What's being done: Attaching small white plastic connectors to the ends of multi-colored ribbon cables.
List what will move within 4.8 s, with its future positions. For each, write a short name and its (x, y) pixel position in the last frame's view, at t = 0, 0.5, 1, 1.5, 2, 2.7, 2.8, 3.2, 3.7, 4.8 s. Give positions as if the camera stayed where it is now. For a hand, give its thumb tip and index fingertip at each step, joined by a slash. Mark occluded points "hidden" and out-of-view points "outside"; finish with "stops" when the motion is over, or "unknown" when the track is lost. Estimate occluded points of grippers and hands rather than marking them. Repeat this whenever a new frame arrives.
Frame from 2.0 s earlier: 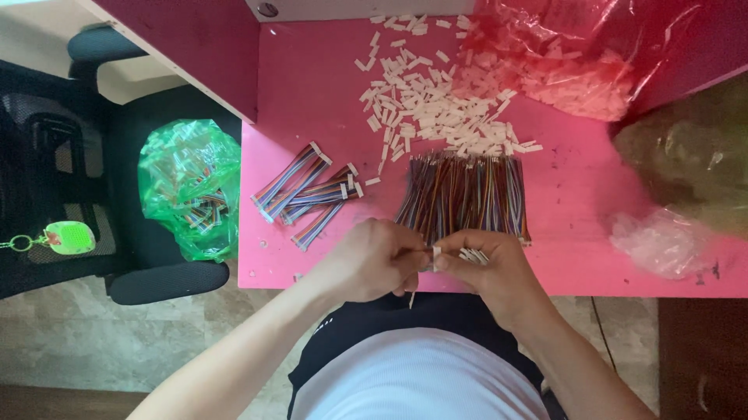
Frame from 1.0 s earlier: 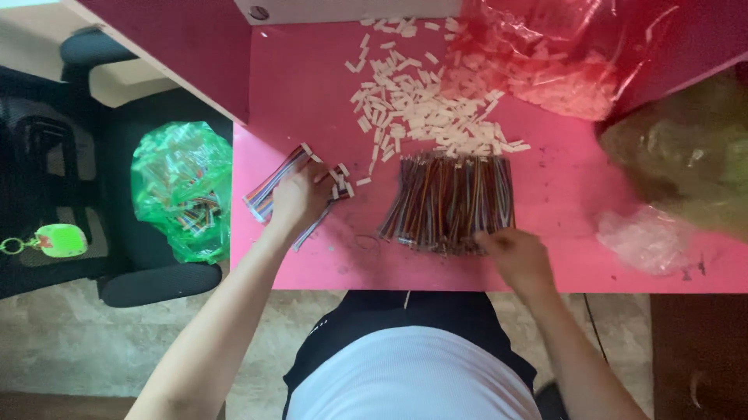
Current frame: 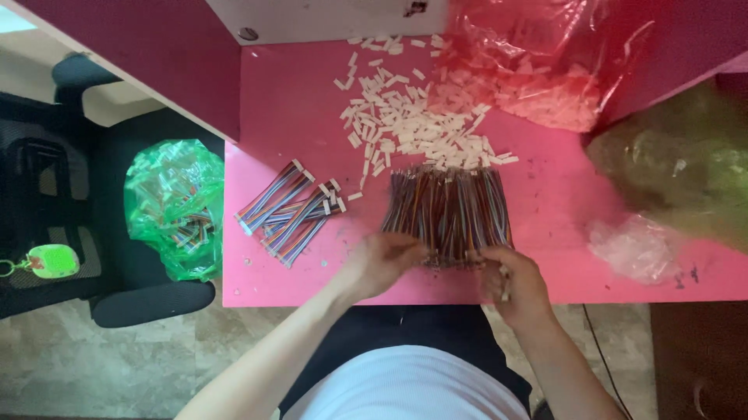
multi-colored ribbon cable: (428, 219) (413, 205) (387, 284) (381, 277) (370, 285) (375, 284) (377, 284) (354, 277) (363, 298) (347, 294)
handful of white plastic connectors: (505, 283) (456, 267) (472, 272) (451, 279) (443, 281) (442, 279) (442, 278) (431, 260) (439, 277) (460, 287)
small white plastic connector: hidden hidden hidden hidden hidden hidden hidden hidden (403, 253) (413, 274)
left hand: (423, 254)/(420, 248) (422, 241)/(433, 238) (417, 240)/(423, 243) (409, 243)/(418, 248) (399, 244)/(408, 253) (401, 246)/(414, 255) (401, 245)/(413, 253) (385, 238)/(403, 241) (396, 273)/(408, 277) (390, 284)/(393, 293)
right hand: (484, 247)/(474, 254) (427, 263)/(424, 269) (446, 224)/(426, 235) (428, 217)/(407, 230) (423, 222)/(397, 232) (424, 220)/(401, 233) (424, 221)/(398, 234) (436, 226)/(411, 219) (418, 253)/(406, 248) (424, 276)/(405, 266)

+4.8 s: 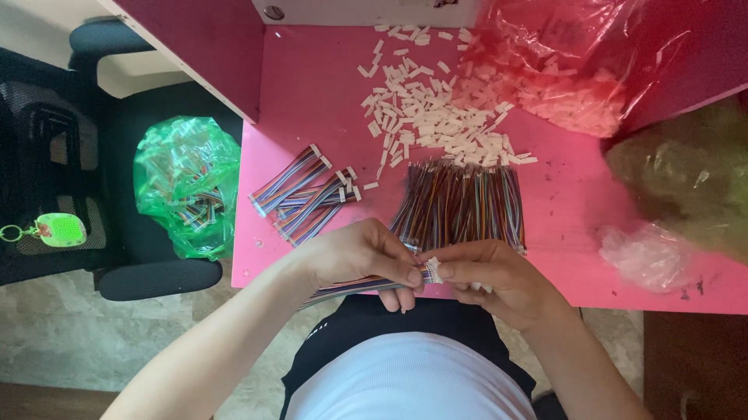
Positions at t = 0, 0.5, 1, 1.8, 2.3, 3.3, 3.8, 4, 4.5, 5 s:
multi-colored ribbon cable: (368, 283) (378, 284) (384, 284) (382, 268) (384, 258) (373, 265) (305, 187) stops
multi-colored ribbon cable: hidden hidden hidden hidden hidden hidden hidden hidden (458, 217) (440, 203)
handful of white plastic connectors: (480, 286) (486, 288) (481, 263) (468, 261) (476, 253) (465, 260) hidden hidden hidden (484, 289)
small white plastic connector: (434, 270) (442, 269) (446, 265) (437, 262) (443, 252) (440, 263) (348, 167) (344, 160) stops
left hand: (414, 277)/(416, 286) (422, 277)/(421, 285) (426, 276)/(423, 284) (414, 265)/(409, 275) (419, 260)/(415, 270) (418, 252)/(413, 256) (351, 178)/(348, 169) (404, 222)/(404, 217) (434, 250)/(432, 251) (455, 245)/(451, 254)
right hand: (446, 272)/(426, 261) (451, 270)/(432, 259) (447, 265)/(436, 260) (436, 271)/(431, 263) (444, 259)/(440, 251) (433, 269)/(430, 263) (453, 247)/(463, 255) (448, 259)/(458, 261) (486, 249)/(485, 253) (478, 257)/(472, 273)

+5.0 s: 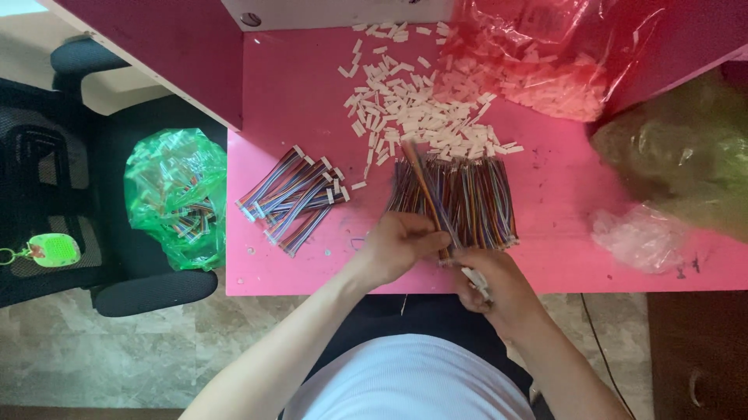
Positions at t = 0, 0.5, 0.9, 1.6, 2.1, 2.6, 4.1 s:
multi-colored ribbon cable: (429, 198) (427, 200) (418, 256) (410, 272) (404, 280) (388, 274) (356, 273)
handful of white plastic connectors: (477, 282) hidden hidden (488, 243) (479, 253) (471, 261) (469, 270)
small white plastic connector: hidden hidden hidden hidden hidden (439, 232) (425, 249)
left hand: (446, 240)/(443, 249) (435, 218)/(446, 221) (437, 222)/(444, 226) (437, 240)/(445, 244) (436, 246)/(441, 255) (421, 246)/(433, 247) (406, 259)/(403, 268)
right hand: (470, 250)/(464, 267) (436, 261)/(437, 286) (446, 246)/(434, 254) (473, 203)/(485, 253) (445, 212)/(426, 223) (454, 238)/(432, 216) (437, 247)/(425, 245)

